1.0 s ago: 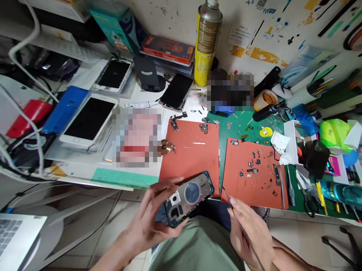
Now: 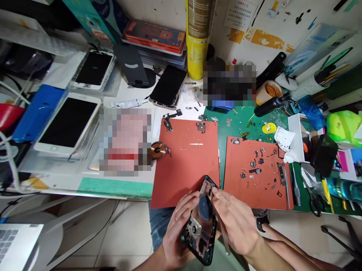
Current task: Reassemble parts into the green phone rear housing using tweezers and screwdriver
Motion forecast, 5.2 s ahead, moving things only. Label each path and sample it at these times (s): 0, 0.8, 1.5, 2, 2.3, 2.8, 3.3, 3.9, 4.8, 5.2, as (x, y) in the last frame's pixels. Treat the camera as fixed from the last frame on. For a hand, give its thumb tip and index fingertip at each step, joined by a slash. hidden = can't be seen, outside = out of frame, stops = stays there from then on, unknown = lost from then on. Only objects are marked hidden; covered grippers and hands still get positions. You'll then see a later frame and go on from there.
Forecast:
green phone rear housing: (201, 221) (202, 217) (202, 218) (201, 218) (200, 213) (200, 213) (200, 213) (201, 213) stops
metal tweezers: (222, 230) (219, 222) (219, 218) (216, 213) (241, 174) (218, 179) (217, 177) (217, 175) (216, 177) (220, 176)
right hand: (221, 214)/(210, 200) (221, 213)/(209, 198) (223, 211)/(209, 195) (223, 208)/(212, 197) (233, 182)/(227, 188) (213, 177)/(212, 181) (214, 178)/(210, 180) (215, 178)/(211, 179) (214, 177)/(207, 179) (215, 177)/(211, 178)

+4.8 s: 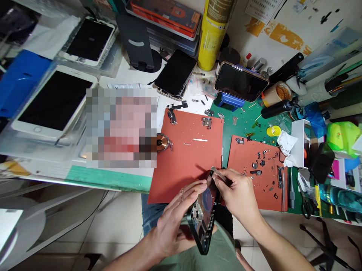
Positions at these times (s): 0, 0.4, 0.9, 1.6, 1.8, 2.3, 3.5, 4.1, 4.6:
green phone rear housing: (204, 212) (203, 209) (190, 206) (182, 202) (197, 181) (199, 177) (215, 175) (208, 175) (207, 173)
metal tweezers: (221, 176) (225, 175) (233, 161) (234, 180) stops
left hand: (211, 228)/(198, 191) (210, 227)/(195, 191) (197, 222)/(181, 182) (150, 255)/(199, 172) (168, 207)/(192, 166) (197, 208)/(200, 189) (194, 205)/(202, 199) (200, 202)/(205, 183) (198, 200)/(202, 182)
right hand: (216, 176)/(209, 177) (218, 175)/(213, 176) (234, 166)/(229, 164) (209, 201)/(199, 191) (212, 195)/(203, 190) (213, 198)/(206, 195) (198, 206)/(200, 191) (198, 206)/(201, 192) (202, 203)/(207, 197)

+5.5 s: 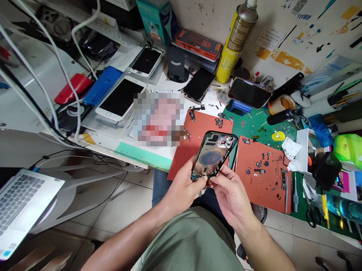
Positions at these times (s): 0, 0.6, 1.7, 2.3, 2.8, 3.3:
green phone rear housing: (213, 156) (212, 155) (211, 152) (207, 151) (207, 154) (206, 168)
left hand: (208, 177)/(209, 166) (209, 176)/(211, 165) (207, 179)/(208, 165) (195, 148)/(205, 152) (197, 149)/(210, 159) (202, 168)/(200, 158)
right hand: (210, 177)/(211, 173) (210, 177)/(213, 173) (208, 176)/(212, 171) (209, 179)/(211, 169) (219, 171)/(214, 169) (218, 185)/(210, 188)

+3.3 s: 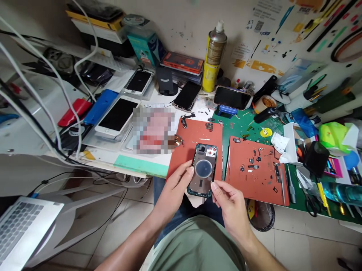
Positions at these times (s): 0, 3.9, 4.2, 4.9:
black flex cable assembly: hidden (186, 122) (205, 128) (237, 209)
left hand: (196, 168)/(196, 161) (192, 117)/(187, 111) (201, 123)/(199, 127) (233, 183)/(238, 185)

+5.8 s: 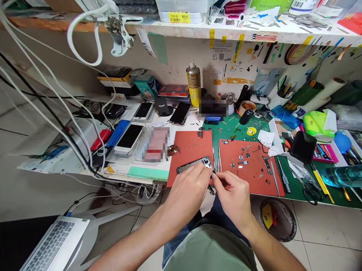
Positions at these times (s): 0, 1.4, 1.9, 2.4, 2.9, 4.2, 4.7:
black flex cable assembly: (212, 183) (189, 172) (185, 171) stops
left hand: (207, 176)/(210, 176) (176, 192)/(175, 188) (182, 190)/(178, 184) (183, 189)/(179, 184) (181, 187)/(178, 183) (181, 189)/(181, 180) (182, 185)/(181, 176)
right hand: (214, 175)/(209, 181) (195, 164)/(201, 174) (188, 163)/(196, 171) (184, 164)/(193, 172) stops

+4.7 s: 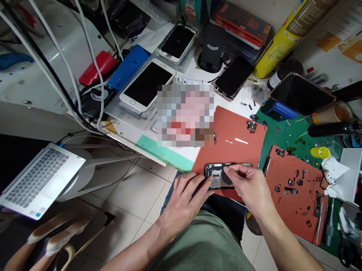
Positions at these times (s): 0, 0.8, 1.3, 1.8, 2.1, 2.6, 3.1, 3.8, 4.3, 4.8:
green phone rear housing: (227, 175) (222, 176) (219, 176) (220, 176) (220, 175) (229, 177) (224, 174) (223, 174) (231, 177) (237, 191)
black flex cable assembly: (215, 169) (212, 169) (211, 170) (213, 170) (212, 170) (216, 169) (216, 167) (216, 167) (217, 170) (219, 192)
left hand: (209, 188)/(212, 178) (209, 189)/(212, 180) (210, 190)/(211, 180) (212, 189)/(213, 179) (212, 188)/(213, 180) (212, 188)/(214, 179) (212, 190)/(213, 182) (211, 188)/(215, 180) (212, 191)/(225, 178) (216, 202)/(234, 188)
right hand: (223, 165)/(223, 175) (220, 160)/(216, 161) (223, 164)/(215, 161) (222, 163)/(215, 161) (223, 163)/(212, 163) (251, 178)/(245, 176) (233, 167)/(228, 166) (234, 168)/(230, 168) (226, 220)/(221, 219) (236, 210)/(226, 204)

